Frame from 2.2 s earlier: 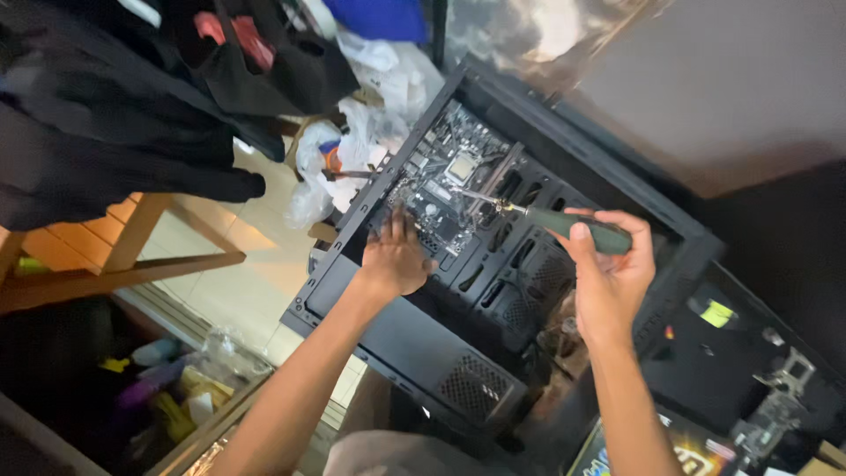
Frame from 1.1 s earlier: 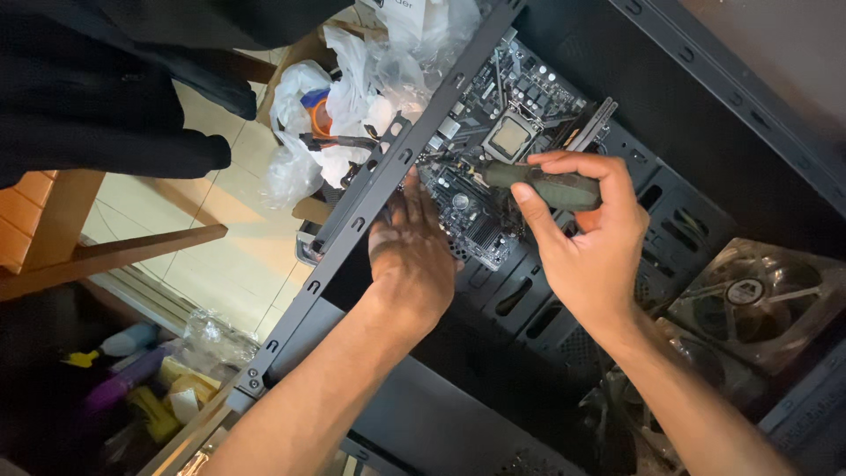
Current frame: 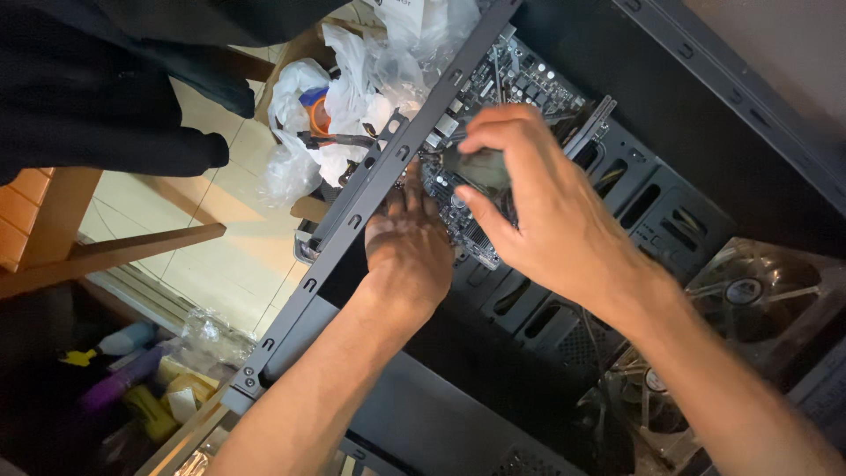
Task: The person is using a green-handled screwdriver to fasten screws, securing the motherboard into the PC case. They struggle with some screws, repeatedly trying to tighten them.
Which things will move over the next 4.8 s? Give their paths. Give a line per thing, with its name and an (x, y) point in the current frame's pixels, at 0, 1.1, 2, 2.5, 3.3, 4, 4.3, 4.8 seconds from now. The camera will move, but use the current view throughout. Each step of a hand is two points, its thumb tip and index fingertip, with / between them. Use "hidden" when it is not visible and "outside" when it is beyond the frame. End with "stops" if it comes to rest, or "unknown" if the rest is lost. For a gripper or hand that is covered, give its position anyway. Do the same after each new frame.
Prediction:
green-handled screwdriver: (478, 169) hidden hidden (470, 162) (466, 157) (464, 153) (465, 159) (469, 165)
left hand: (447, 241)/(426, 186) (486, 188)/(475, 132) (443, 156)/(493, 145) (472, 159)/(474, 136) (414, 164)/(502, 144) (502, 190)/(487, 133) (463, 156)/(480, 133) (475, 165)/(484, 137)
right hand: (459, 196)/(471, 146) (448, 166)/(464, 144) (432, 176)/(440, 126) (444, 181)/(453, 124) (450, 179)/(438, 129) (470, 170)/(468, 142) (430, 178)/(443, 128) (446, 177)/(470, 144)

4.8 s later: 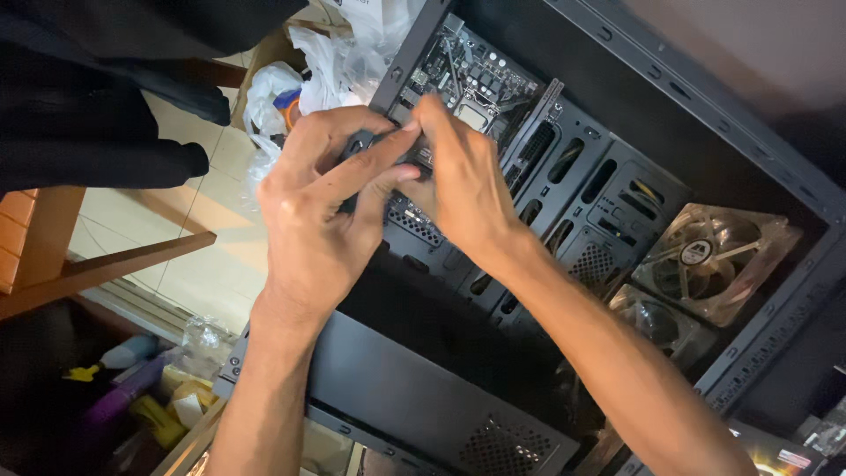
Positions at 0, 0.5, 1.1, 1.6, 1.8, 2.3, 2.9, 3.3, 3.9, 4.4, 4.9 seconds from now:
green-handled screwdriver: (414, 155) (439, 157) (727, 190) (752, 205) (741, 210) (760, 226) (763, 244) (757, 258) (741, 276) (745, 274) (738, 275)
small dark screw: hidden hidden hidden hidden hidden hidden (625, 111) (581, 124) (578, 135) stops
left hand: (411, 154)/(415, 128) (398, 170)/(395, 91) (571, 144)/(616, 153) (651, 125)/(676, 128) (676, 149)/(686, 137) (645, 151)/(668, 148) (605, 111)/(607, 125) (574, 101)/(573, 112) (586, 121)/(579, 127) (584, 129)/(576, 128) (579, 131)/(575, 129)
right hand: (402, 167)/(416, 135) (402, 173)/(407, 134) (744, 190)/(834, 167) (802, 226)/outside (789, 228)/outside (822, 252)/outside outside outside outside (838, 319)/(831, 260) (832, 322)/(826, 264)

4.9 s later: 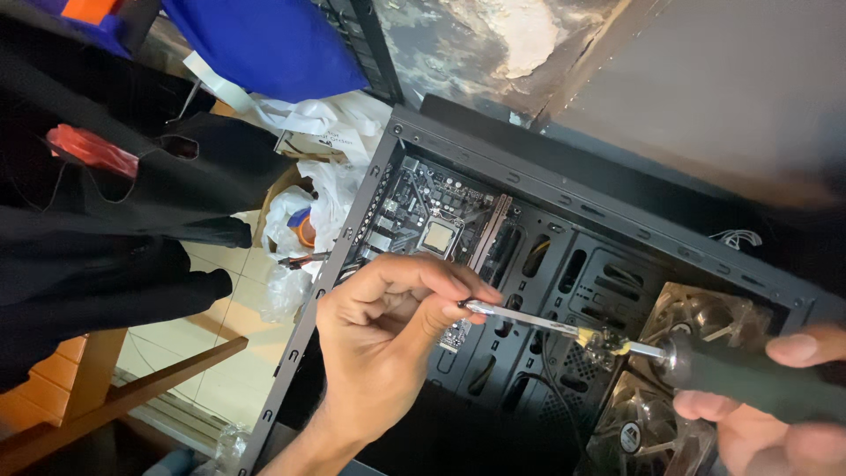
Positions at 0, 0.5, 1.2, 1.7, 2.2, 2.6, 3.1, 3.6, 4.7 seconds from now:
green-handled screwdriver: (711, 368) (710, 360) (702, 357) (701, 347) (706, 332) (697, 338) (651, 298) (613, 276) (597, 260)
small dark screw: (463, 304) (467, 302) (463, 306) (467, 309) (479, 283) (515, 261) hidden hidden hidden
left hand: (460, 298)/(461, 293) (468, 303)/(463, 294) (465, 302)/(463, 296) (471, 319)/(472, 302) (466, 321)/(474, 262) (480, 399)/(486, 317) (466, 317)/(514, 259) (465, 301)/(505, 249) (479, 324)/(506, 251)
right hand: (813, 420)/(797, 351) (817, 417)/(818, 385) (799, 404)/(833, 371) (803, 396)/(823, 347) (802, 373)/(823, 332) (748, 380)/(794, 355) (648, 301)/(683, 304) (595, 270)/(621, 267) (576, 257)/(599, 249)

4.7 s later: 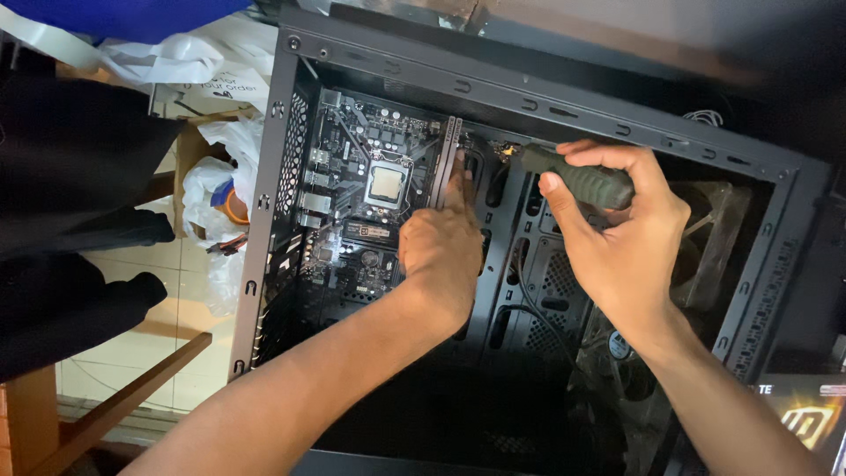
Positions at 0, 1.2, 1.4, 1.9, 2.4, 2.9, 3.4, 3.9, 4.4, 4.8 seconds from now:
green-handled screwdriver: (574, 175) (511, 164) (506, 160) (488, 156) (487, 156) (488, 161) (497, 163) (499, 165) (498, 157) (493, 164)
left hand: (450, 270)/(463, 185) (447, 244)/(470, 162) (451, 240)/(475, 159) (452, 239)/(461, 206) (451, 232)/(465, 186) (452, 237)/(471, 169) (456, 226)/(469, 164) (449, 230)/(463, 183) (440, 234)/(465, 163) (434, 241)/(444, 232)
right hand: (549, 176)/(575, 161) (501, 185)/(515, 148) (480, 184)/(527, 151) (464, 182)/(507, 154) (459, 172)/(505, 142) (463, 166)/(509, 157) (452, 153)/(520, 165) (443, 171)/(514, 155) (492, 167)/(515, 139) (443, 174)/(515, 149)

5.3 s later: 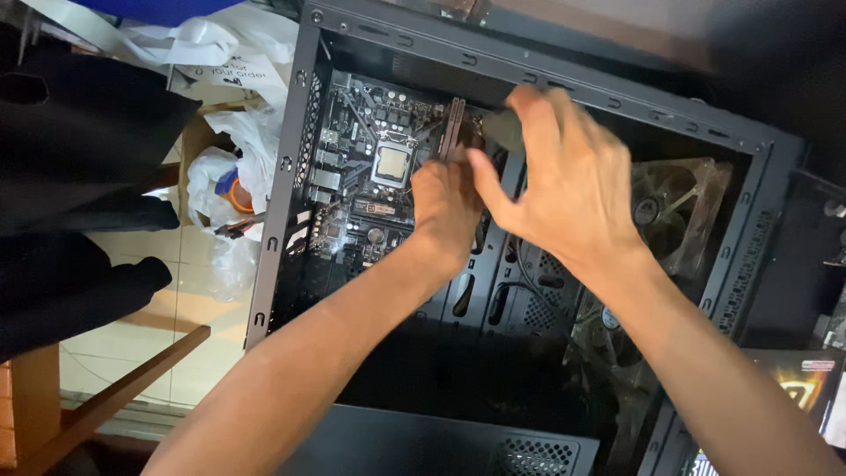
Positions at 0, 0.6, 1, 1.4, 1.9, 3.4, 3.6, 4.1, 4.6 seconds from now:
green-handled screwdriver: (502, 128) (512, 139) (505, 154) (512, 131) (526, 125) (527, 123) (520, 138) (534, 141) (536, 144)
left hand: (443, 214)/(455, 190) (456, 188)/(469, 140) (465, 195)/(460, 171) (453, 203)/(471, 150) (443, 213)/(470, 153) (459, 191)/(476, 138) (449, 200)/(476, 136) (457, 197)/(477, 136) (460, 184)/(475, 137)
right hand: (474, 146)/(520, 108) (500, 152)/(507, 114) (507, 168)/(489, 140) (485, 131)/(524, 115) (490, 142)/(548, 97) (494, 125)/(544, 103) (515, 151)/(516, 120) (512, 145)/(528, 124) (530, 152)/(524, 133)

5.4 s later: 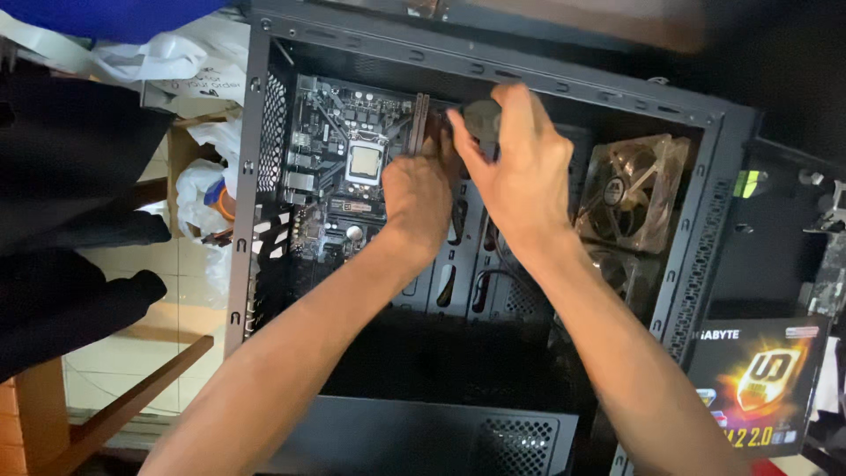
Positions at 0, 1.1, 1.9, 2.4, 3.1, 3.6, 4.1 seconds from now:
green-handled screwdriver: (481, 119) (476, 126) (457, 127) (445, 121) (595, 180) (661, 192) (659, 174)
left hand: (421, 191)/(444, 131) (429, 190)/(445, 127) (430, 180)/(445, 132) (422, 191)/(428, 189) (425, 201)/(447, 135) (468, 253)/(461, 197) (540, 186)/(506, 128)
right hand: (455, 117)/(497, 105) (441, 108)/(485, 103) (454, 146)/(450, 106) (431, 137)/(442, 94) (568, 187)/(640, 161) (658, 196)/(725, 177) (711, 174)/(716, 165)

